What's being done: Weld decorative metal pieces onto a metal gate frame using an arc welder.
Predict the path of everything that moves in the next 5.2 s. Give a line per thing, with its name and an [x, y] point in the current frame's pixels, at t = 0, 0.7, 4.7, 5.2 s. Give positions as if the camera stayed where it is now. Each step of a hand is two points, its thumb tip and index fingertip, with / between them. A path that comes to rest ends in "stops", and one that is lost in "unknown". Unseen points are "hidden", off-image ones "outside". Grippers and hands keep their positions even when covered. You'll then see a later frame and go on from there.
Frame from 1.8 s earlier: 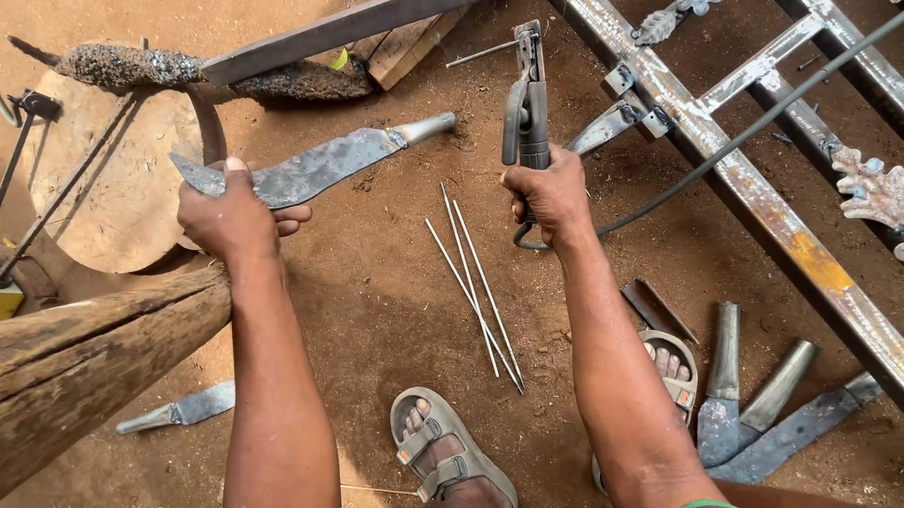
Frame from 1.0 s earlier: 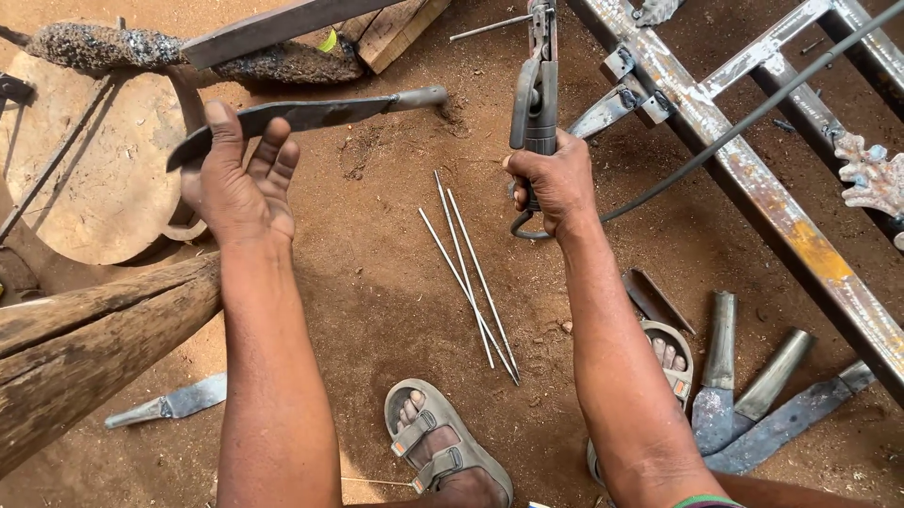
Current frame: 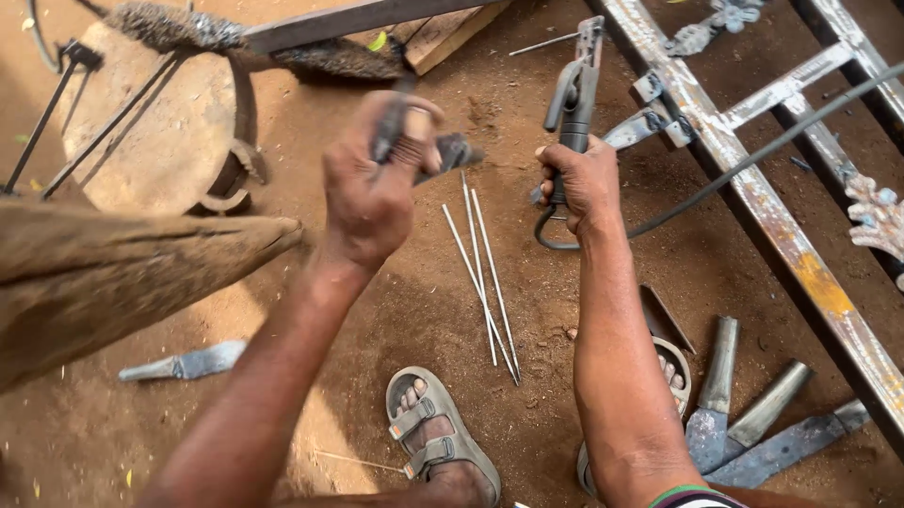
curved steel billhook blade: [431, 152] [215, 412] hidden hidden
welding electrode holder with cable: [578, 99] [514, 123] [442, 231] [442, 231]
curved steel billhook blade: [784, 449] [784, 449] [824, 485] outside
left hand: [417, 120]/[432, 126] [201, 429]/[183, 442] unknown
right hand: [543, 154]/[553, 152] [502, 183]/[509, 179] [754, 504]/outside outside

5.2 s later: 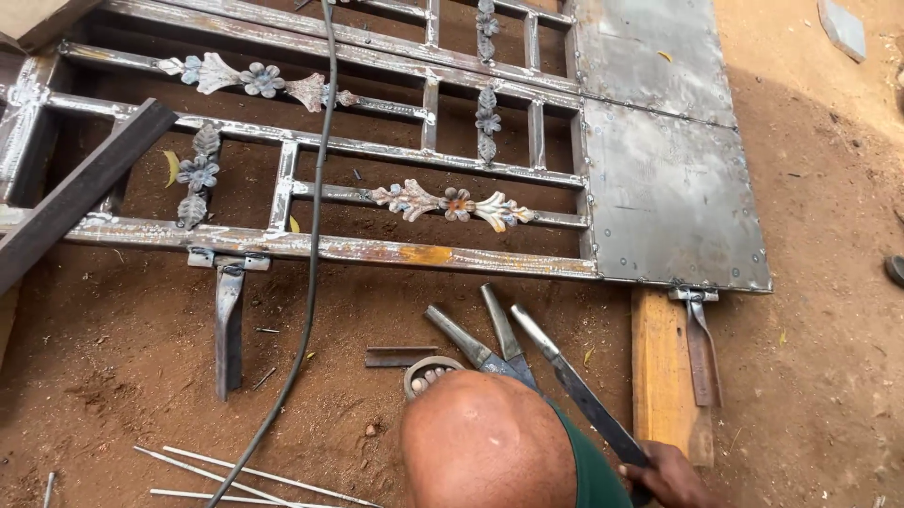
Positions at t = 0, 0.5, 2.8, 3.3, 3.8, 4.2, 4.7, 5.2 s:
welding electrode holder with cable: outside outside hidden hidden hidden [152, 430] [79, 431] [94, 473]
curved steel billhook blade: [590, 405] [513, 292] hidden hidden hidden outside outside outside
right hand: [622, 461]/[624, 453] [585, 283]/[591, 270] unknown

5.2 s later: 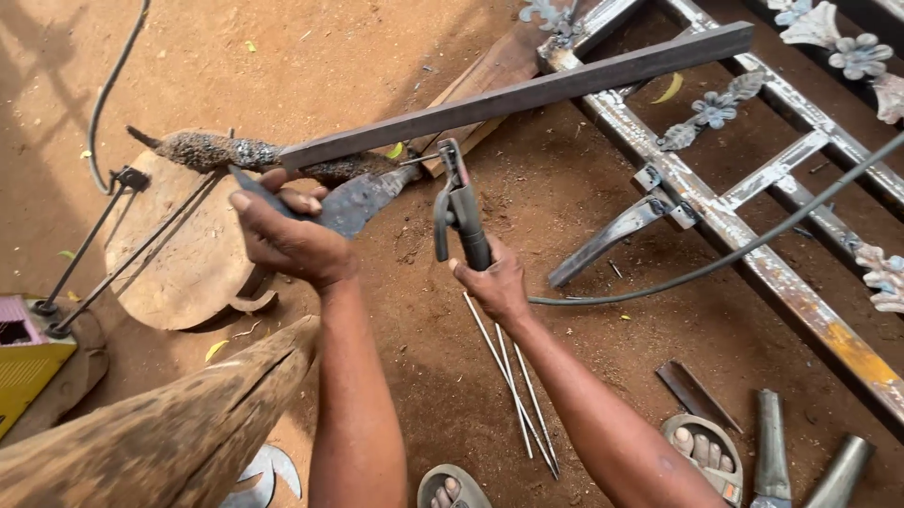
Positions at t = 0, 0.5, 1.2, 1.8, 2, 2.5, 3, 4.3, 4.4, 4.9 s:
welding electrode holder with cable: [463, 212] [442, 218] [429, 215] [425, 211] [421, 208] [420, 211] [413, 214] [427, 209] stops
curved steel billhook blade: [343, 206] [338, 197] [333, 192] [335, 188] [327, 190] [335, 190] stops
left hand: [237, 195]/[289, 176] [213, 178]/[280, 162] [204, 158]/[272, 151] [210, 157]/[279, 151] [209, 154]/[274, 149] [208, 160]/[278, 154] [214, 166]/[283, 160] stops
right hand: [454, 259]/[472, 245] [429, 265]/[442, 261] [432, 261]/[441, 257] [431, 259]/[438, 254] [427, 258]/[434, 259] [428, 262]/[437, 259] [442, 254]/[448, 247] [432, 262]/[440, 255] stops

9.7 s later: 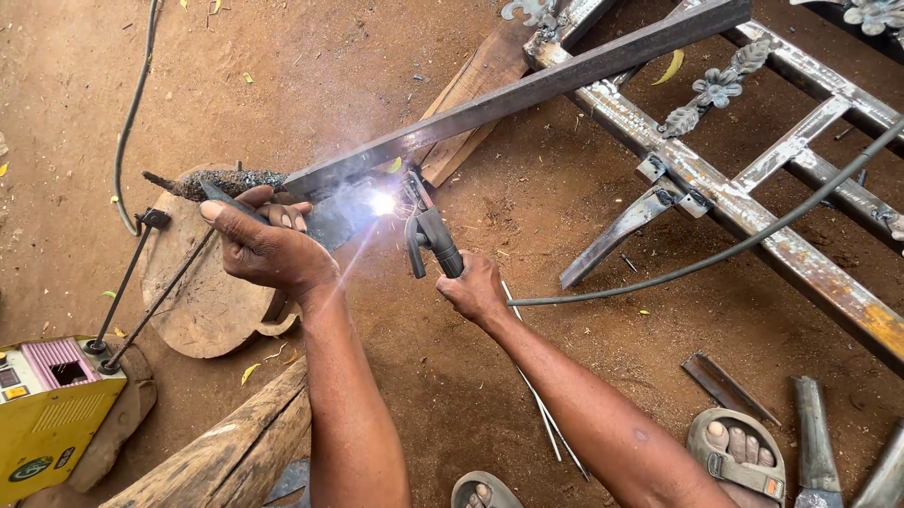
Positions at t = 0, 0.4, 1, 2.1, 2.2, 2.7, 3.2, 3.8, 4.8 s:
welding electrode holder with cable: [432, 229] [429, 230] [431, 231] [432, 234] [433, 233] [466, 217] [495, 213] [488, 204] [486, 214]
curved steel billhook blade: [331, 222] [332, 220] [334, 221] [334, 221] [336, 220] [347, 208] [334, 222] [343, 233] [334, 244]
left hand: [203, 212]/[272, 195] [200, 211]/[271, 195] [200, 211]/[270, 195] [202, 212]/[271, 196] [203, 210]/[272, 193] [231, 185]/[290, 177] [238, 183]/[258, 189] [275, 170]/[275, 188] [268, 224]/[237, 213]
right hand: [445, 280]/[454, 279] [445, 282]/[453, 278] [445, 284]/[455, 281] [446, 286]/[455, 287] [444, 283]/[455, 288] [466, 270]/[475, 267] [488, 269]/[494, 254] [486, 262]/[492, 252] [484, 268]/[490, 264]

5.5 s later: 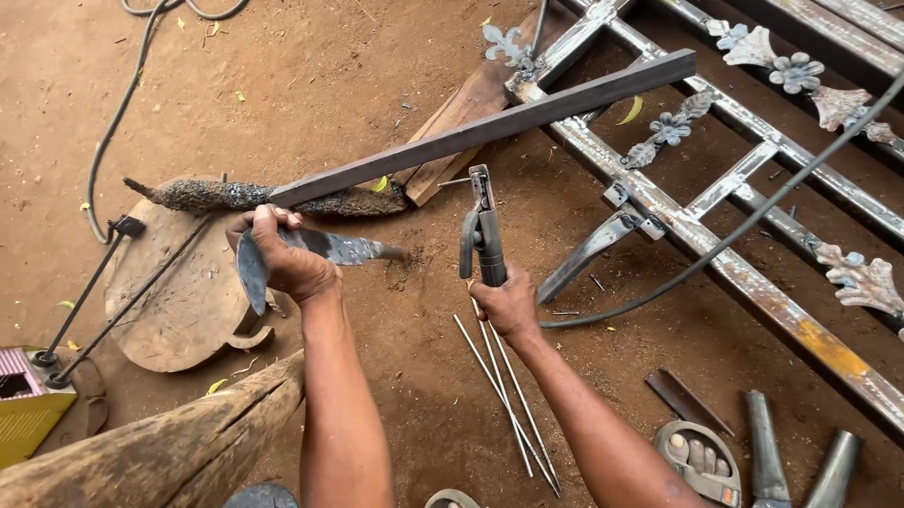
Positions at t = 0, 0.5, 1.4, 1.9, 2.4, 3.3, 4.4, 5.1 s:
welding electrode holder with cable: [484, 233] [465, 237] [417, 240] [418, 238] [415, 238] stops
curved steel billhook blade: [318, 247] [320, 222] [334, 232] [332, 235] [324, 236] [326, 237] [335, 241] [336, 237]
left hand: [258, 209]/[255, 218] [260, 203]/[258, 204] [288, 224]/[305, 220] [288, 227]/[305, 222] [283, 231]/[300, 225] [285, 230]/[302, 223] [275, 237]/[291, 237] [278, 236]/[293, 234]
right hand: [476, 286]/[484, 282] [464, 288]/[468, 277] [426, 297]/[432, 287] [426, 295]/[434, 286] [425, 294]/[433, 288] [429, 298]/[436, 293] [426, 299]/[433, 291] [422, 294]/[429, 288]

